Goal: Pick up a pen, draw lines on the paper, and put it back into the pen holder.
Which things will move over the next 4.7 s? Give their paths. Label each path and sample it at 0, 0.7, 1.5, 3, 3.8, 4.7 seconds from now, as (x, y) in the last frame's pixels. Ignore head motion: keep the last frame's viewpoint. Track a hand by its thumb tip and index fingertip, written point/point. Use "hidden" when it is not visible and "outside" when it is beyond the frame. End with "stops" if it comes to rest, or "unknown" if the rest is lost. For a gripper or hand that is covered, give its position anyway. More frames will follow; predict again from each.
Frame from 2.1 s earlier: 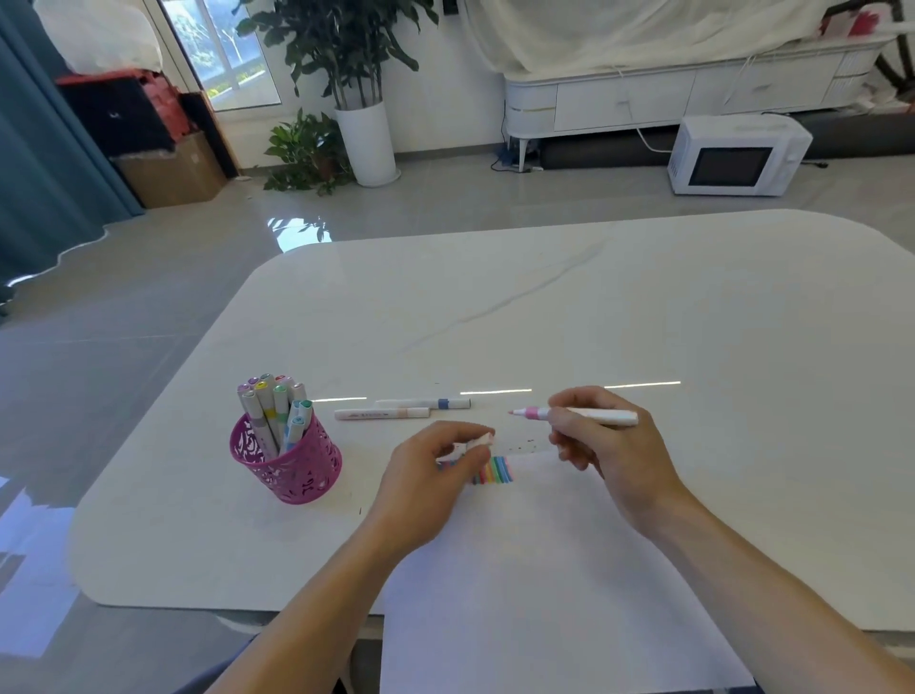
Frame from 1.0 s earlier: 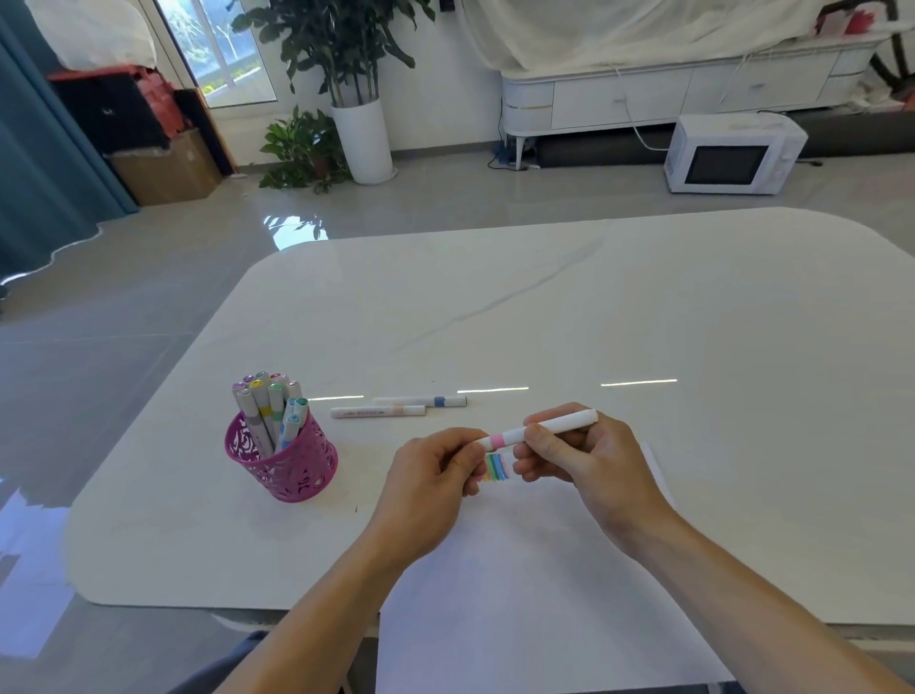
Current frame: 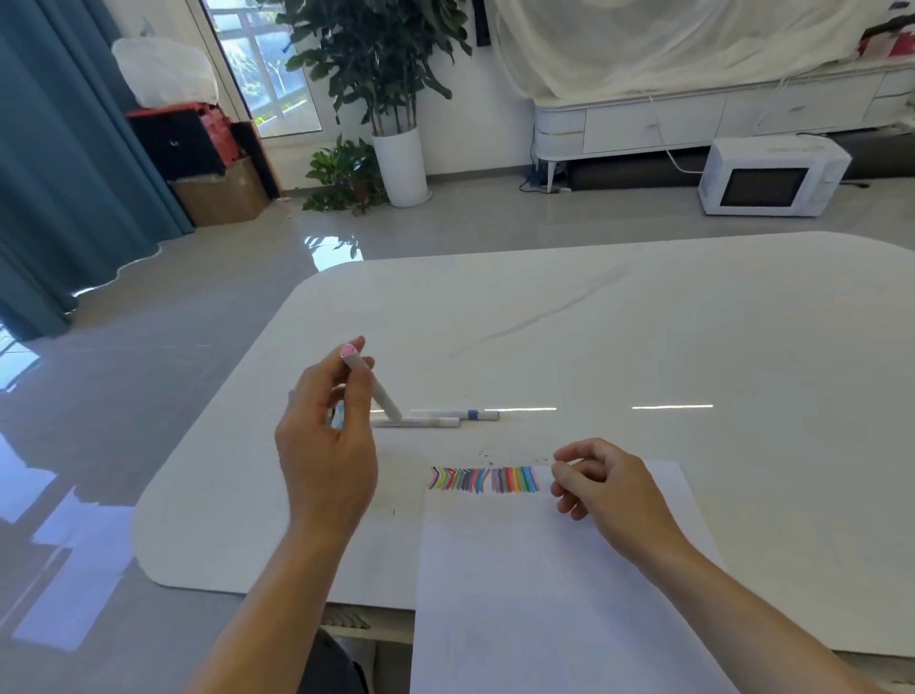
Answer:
white marker with pink band: (373, 384) (335, 413) hidden hidden hidden hidden
white marker with peach band: (415, 422) (415, 422) (415, 422) (520, 442) (551, 492) (577, 479)
left hand: (357, 364)/(366, 345) (338, 408)/(341, 389) (445, 439)/(455, 416) (509, 429)/(526, 393) (537, 484)/(538, 495) (527, 507)/(534, 486)
right hand: (559, 465)/(557, 463) (553, 478)/(550, 472) (581, 443)/(577, 472) (549, 464)/(551, 453) (537, 492)/(575, 514) (586, 458)/(551, 459)

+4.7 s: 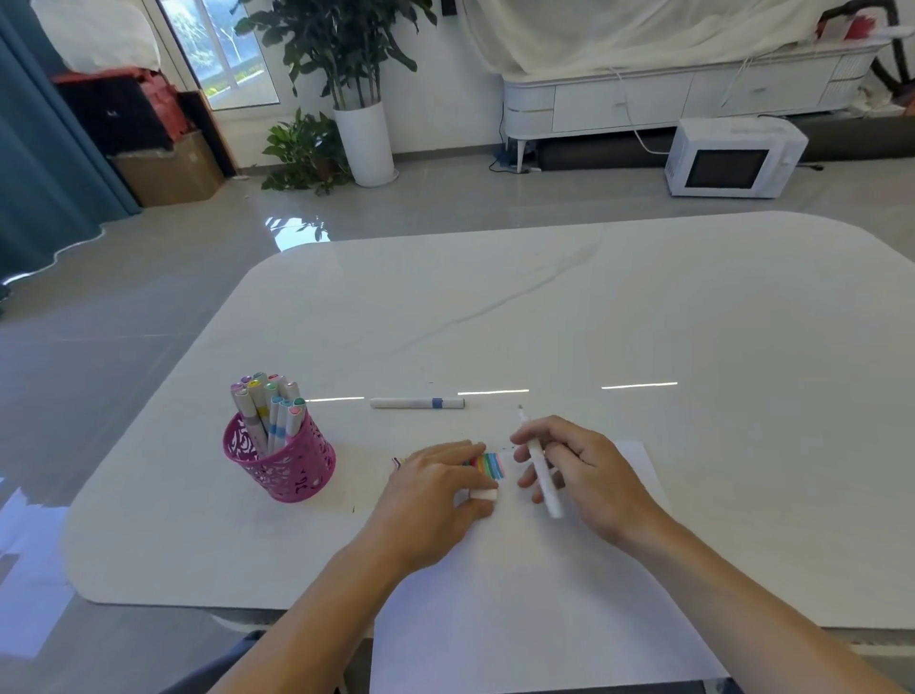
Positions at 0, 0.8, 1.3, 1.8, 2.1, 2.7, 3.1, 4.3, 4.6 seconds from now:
white marker with peach band: (542, 469) (545, 460) (546, 463) (556, 463) (567, 446) (559, 410) (536, 429) (452, 418) (314, 398)
left hand: (493, 498)/(500, 475) (490, 499)/(492, 484) (490, 495)/(499, 478) (490, 495)/(497, 480) (488, 483)/(495, 476) (477, 443)/(491, 439) (485, 455)/(504, 464) (425, 407)/(434, 396) (298, 372)/(315, 360)
right hand: (552, 446)/(516, 448) (515, 453)/(536, 459) (515, 459)/(540, 466) (525, 470)/(549, 471) (529, 442)/(546, 440) (549, 408)/(542, 416) (530, 425)/(527, 438) (523, 418)/(525, 419) (520, 440)/(525, 434)

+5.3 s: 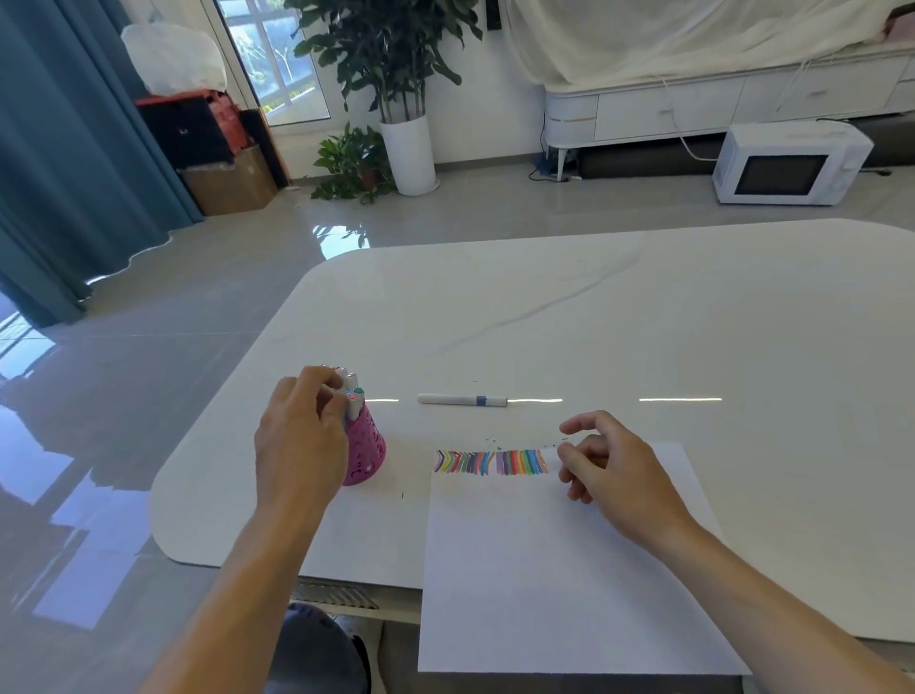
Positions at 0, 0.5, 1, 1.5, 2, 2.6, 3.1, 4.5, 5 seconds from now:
white marker with blue band: (463, 401) (463, 401) (463, 401) (469, 408) (472, 404) (537, 404) (546, 431) (593, 447) (572, 453)
left hand: (336, 395)/(347, 382) (387, 389)/(384, 368) (461, 422)/(472, 394) (456, 417)/(465, 405) (460, 410)/(468, 400) (527, 414)/(540, 356) (535, 431)/(540, 421) (519, 466)/(530, 459) (527, 481)/(534, 473)
right hand: (565, 444)/(562, 434) (573, 441)/(571, 441) (581, 446)/(579, 457) (580, 456)/(578, 467) (584, 459)/(580, 469) (541, 449)/(542, 423) (568, 448)/(555, 445) (587, 440)/(578, 437) (560, 453)/(560, 434)

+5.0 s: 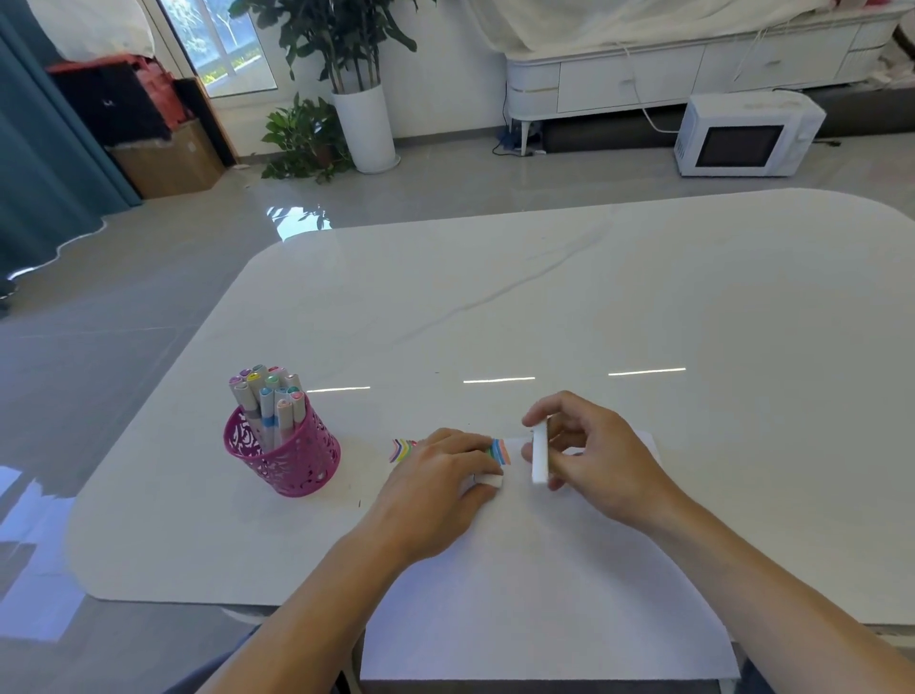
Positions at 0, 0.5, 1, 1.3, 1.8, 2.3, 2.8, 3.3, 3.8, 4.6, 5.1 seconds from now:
white marker with blue band: (540, 449) (565, 451) (559, 453) (557, 455) (563, 457) (568, 455) (595, 414) (580, 395) (551, 403) (537, 405) (376, 406)
left hand: (494, 481)/(502, 471) (500, 495)/(509, 477) (501, 495)/(508, 480) (501, 495)/(510, 480) (503, 492)/(512, 475) (502, 492)/(507, 481) (476, 433)/(489, 428) (489, 427)/(503, 424) (492, 428)/(512, 425) (479, 415)/(495, 415) (374, 379)/(373, 367)
right hand: (528, 450)/(527, 429) (540, 454)/(548, 451) (535, 453)/(545, 451) (535, 456)/(546, 456) (529, 459)/(552, 462) (534, 459)/(560, 463) (560, 415)/(561, 410) (569, 388)/(564, 402) (549, 392)/(545, 407) (532, 396)/(522, 401) (575, 428)/(571, 435)

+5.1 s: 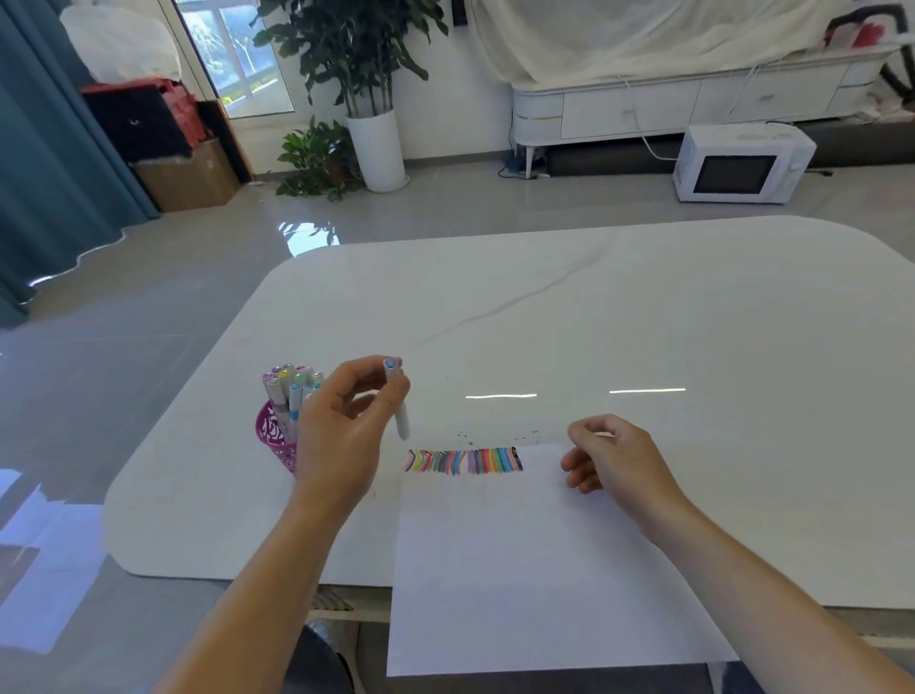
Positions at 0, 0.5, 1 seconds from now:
white marker with blue band: (397, 398) (282, 393) (295, 403)
left hand: (396, 374)/(396, 363) (290, 369)/(277, 343) (303, 387)/(303, 386)
right hand: (572, 427)/(569, 433) (549, 452)/(544, 444) (546, 455)/(539, 441)

